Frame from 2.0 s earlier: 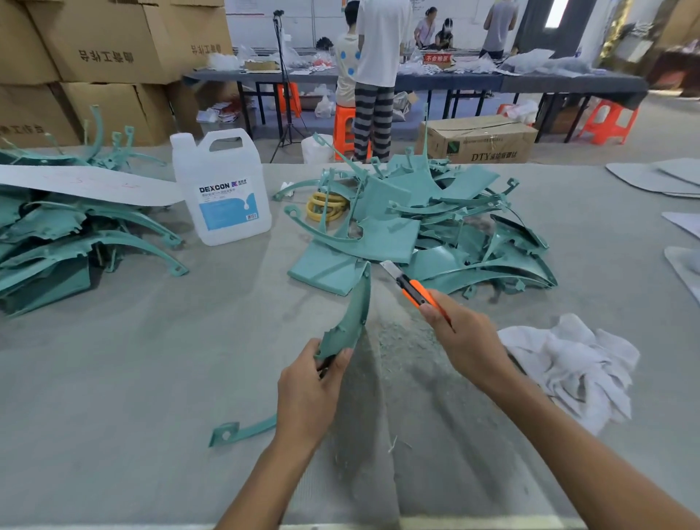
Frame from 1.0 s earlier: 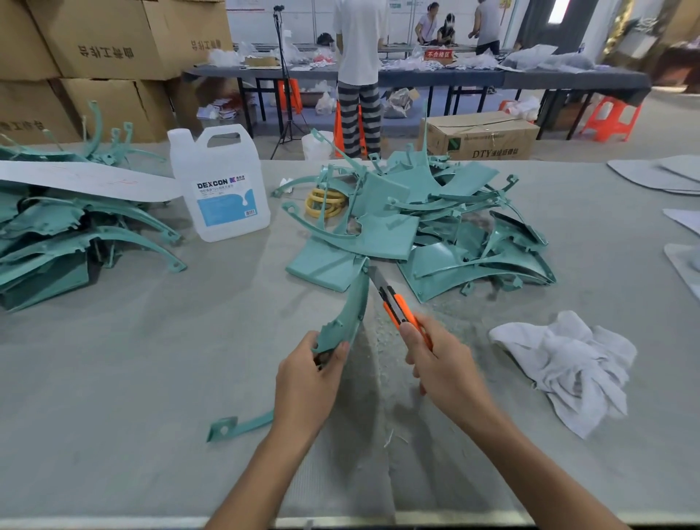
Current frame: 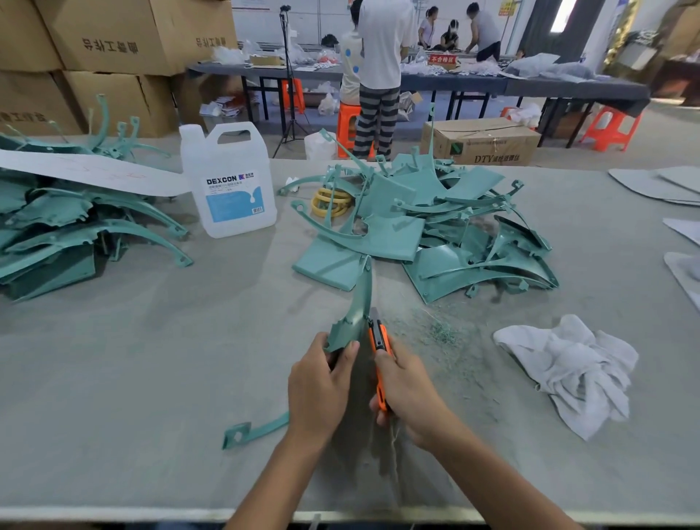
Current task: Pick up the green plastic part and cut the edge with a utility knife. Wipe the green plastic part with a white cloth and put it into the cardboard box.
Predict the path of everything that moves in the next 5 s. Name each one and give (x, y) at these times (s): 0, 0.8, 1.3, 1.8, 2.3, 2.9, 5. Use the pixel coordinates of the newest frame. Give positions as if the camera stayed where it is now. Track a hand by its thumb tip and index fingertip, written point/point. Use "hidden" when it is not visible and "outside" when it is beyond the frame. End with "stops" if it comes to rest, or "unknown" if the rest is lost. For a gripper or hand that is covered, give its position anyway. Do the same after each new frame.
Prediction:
orange and black utility knife: (380, 355) (378, 356) (377, 360) (396, 307) (384, 270) (435, 376) (435, 376)
white cloth: (574, 367) (574, 367) (574, 367) (574, 367) (574, 367) (557, 352) hidden
left hand: (353, 341)/(343, 348) (352, 342)/(342, 353) (349, 348)/(344, 349) (345, 349)/(343, 354) (345, 350)/(339, 356) (339, 339)/(336, 344) unknown
right hand: (379, 353)/(367, 349) (375, 345)/(364, 330) (372, 355)/(357, 347) (392, 303)/(385, 270) (384, 266)/(374, 240) (535, 352)/(549, 338) unknown

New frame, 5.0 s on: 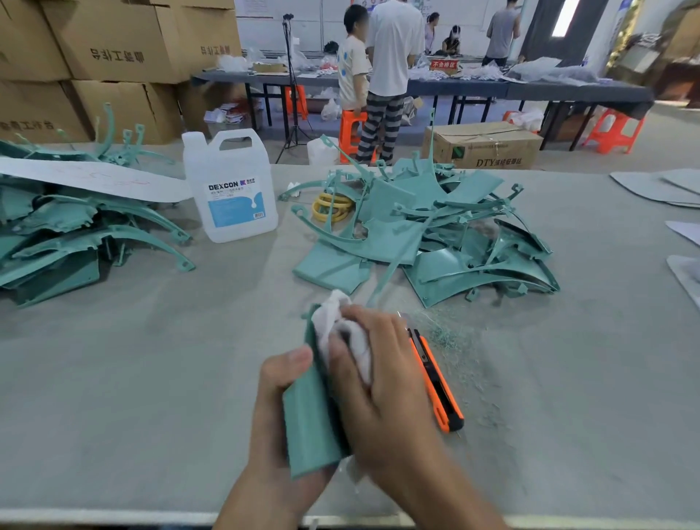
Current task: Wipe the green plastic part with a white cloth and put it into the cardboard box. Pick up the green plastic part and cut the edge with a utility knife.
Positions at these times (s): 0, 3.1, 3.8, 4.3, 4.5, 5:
orange and black utility knife: (435, 379) (435, 379) (435, 379) (435, 379) (435, 379) (431, 363)
white cloth: hidden hidden hidden (510, 348) (510, 349) (527, 367)
green plastic part with curved arm: (330, 267) hidden hidden (304, 302) (271, 370) (293, 373)

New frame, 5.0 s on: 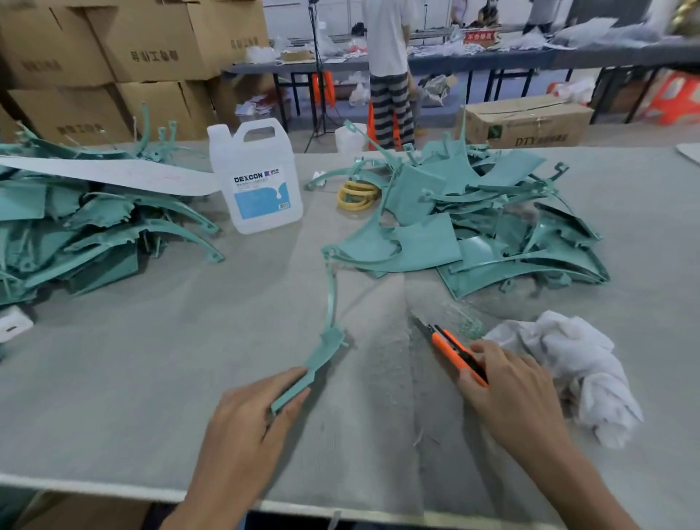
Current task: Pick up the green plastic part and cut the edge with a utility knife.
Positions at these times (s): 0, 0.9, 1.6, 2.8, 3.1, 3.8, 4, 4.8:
orange and black utility knife: (460, 356) (412, 400) (401, 387) (431, 348) (410, 347) (331, 378) (368, 340) (405, 319)
green plastic part with curved arm: (315, 364) (338, 349) (339, 355) (333, 346) (329, 343) (317, 333) stops
left hand: (304, 386)/(310, 373) (324, 375)/(330, 341) (330, 379)/(331, 346) (326, 361)/(332, 345) (324, 357)/(330, 342) (311, 336)/(313, 374) (307, 336)/(318, 358) (307, 342)/(318, 360)
right hand: (464, 373)/(470, 355) (421, 430)/(411, 401) (407, 419)/(401, 383) (432, 372)/(429, 359) (411, 370)/(410, 361) (332, 412)/(338, 371) (365, 369)/(368, 345) (396, 334)/(395, 324)

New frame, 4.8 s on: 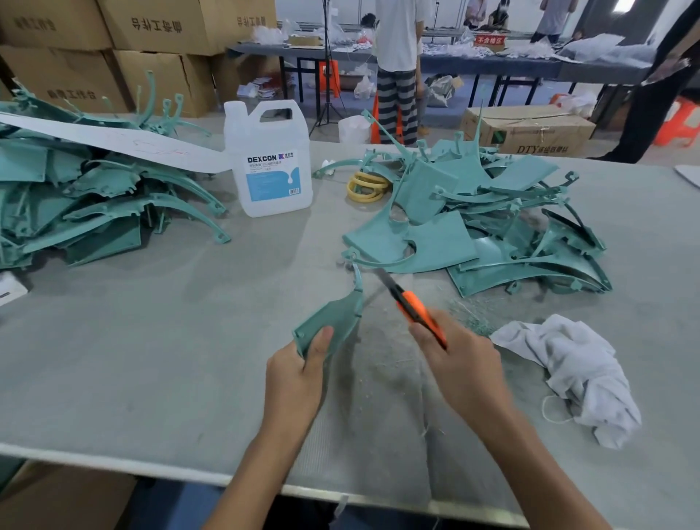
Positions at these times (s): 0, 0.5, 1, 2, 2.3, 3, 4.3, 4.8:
orange and black utility knife: (420, 314) (434, 312) (439, 340) (460, 380) (437, 368) (422, 369) (419, 352) (418, 327)
green plastic part with curved arm: (330, 325) (332, 327) (340, 342) (332, 381) (340, 340) (341, 339) (341, 338) (328, 341)
left hand: (321, 330)/(330, 348) (327, 323)/(332, 334) (335, 348)/(336, 332) (353, 428)/(343, 376) (366, 369)/(342, 320) (364, 366)/(344, 311) (365, 367)/(343, 312) (362, 361)/(330, 328)
right hand: (411, 327)/(408, 318) (429, 323)/(427, 325) (433, 335)/(427, 333) (472, 394)/(466, 379) (448, 383)/(438, 364) (425, 374)/(430, 365) (423, 362)/(432, 357) (420, 339)/(424, 341)

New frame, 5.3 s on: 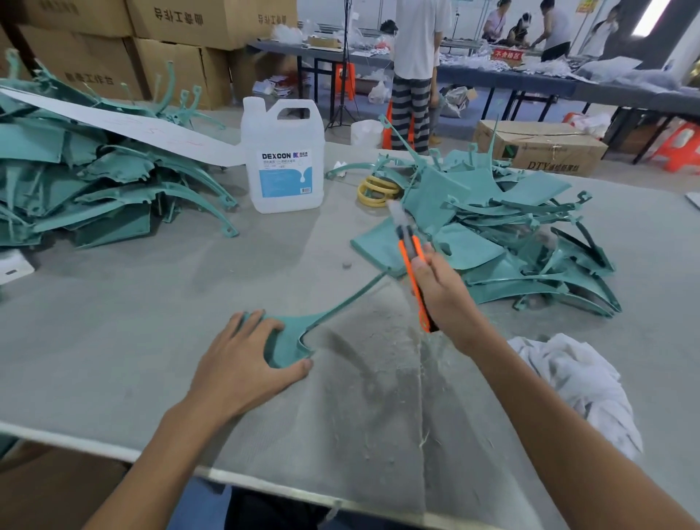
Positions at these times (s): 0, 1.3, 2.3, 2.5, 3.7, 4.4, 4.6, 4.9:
orange and black utility knife: (415, 268) (448, 392) (442, 381) (444, 380) (446, 385) (465, 353) (510, 332) (499, 333)
green plastic part with curved arm: (282, 339) (368, 364) (367, 367) (368, 366) (378, 377) stops
left hand: (310, 363)/(284, 324) (391, 404)/(357, 321) (395, 403)/(354, 323) (396, 403)/(353, 323) (414, 410)/(362, 356) (412, 410)/(362, 356) (412, 410)/(362, 353) (413, 410)/(362, 350)
right hand: (414, 259)/(409, 272) (460, 402)/(464, 393) (441, 395)/(452, 389) (445, 394)/(456, 388) (445, 392)/(436, 360) (466, 359)/(450, 343) (522, 330)/(495, 320) (505, 334)/(490, 313)

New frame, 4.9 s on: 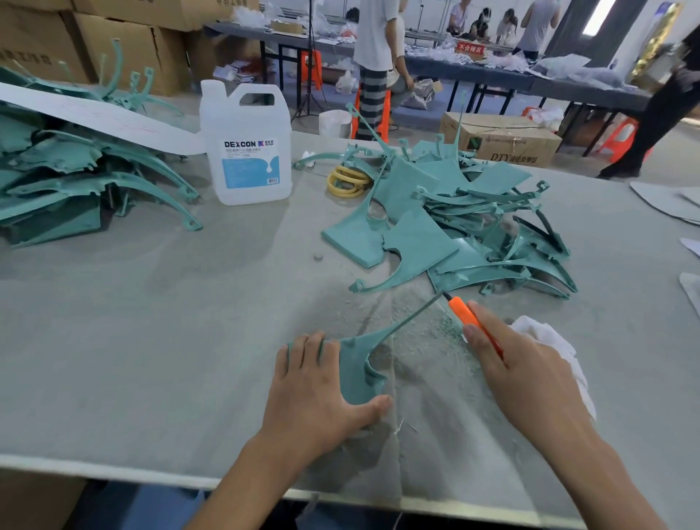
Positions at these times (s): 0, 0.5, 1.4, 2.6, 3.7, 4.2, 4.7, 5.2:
orange and black utility knife: (468, 319) (412, 346) (432, 367) (481, 311) (481, 293) (414, 334) (394, 356) (387, 356)
green plastic part with curved arm: (355, 368) (355, 369) (356, 368) (355, 367) (249, 347) (211, 310) (206, 343) (203, 338)
left hand: (388, 398)/(336, 342) (389, 400)/(337, 344) (388, 396)/(339, 343) (388, 396)/(340, 347) (416, 433)/(415, 396) (304, 351)/(307, 348) (297, 360)/(297, 357) (298, 362)/(298, 359)
right hand: (474, 319)/(460, 300) (413, 339)/(425, 353) (442, 376)/(430, 349) (492, 321)/(490, 319) (460, 280)/(446, 287) (408, 350)/(411, 358) (391, 366)/(392, 360) (387, 365)/(385, 356)

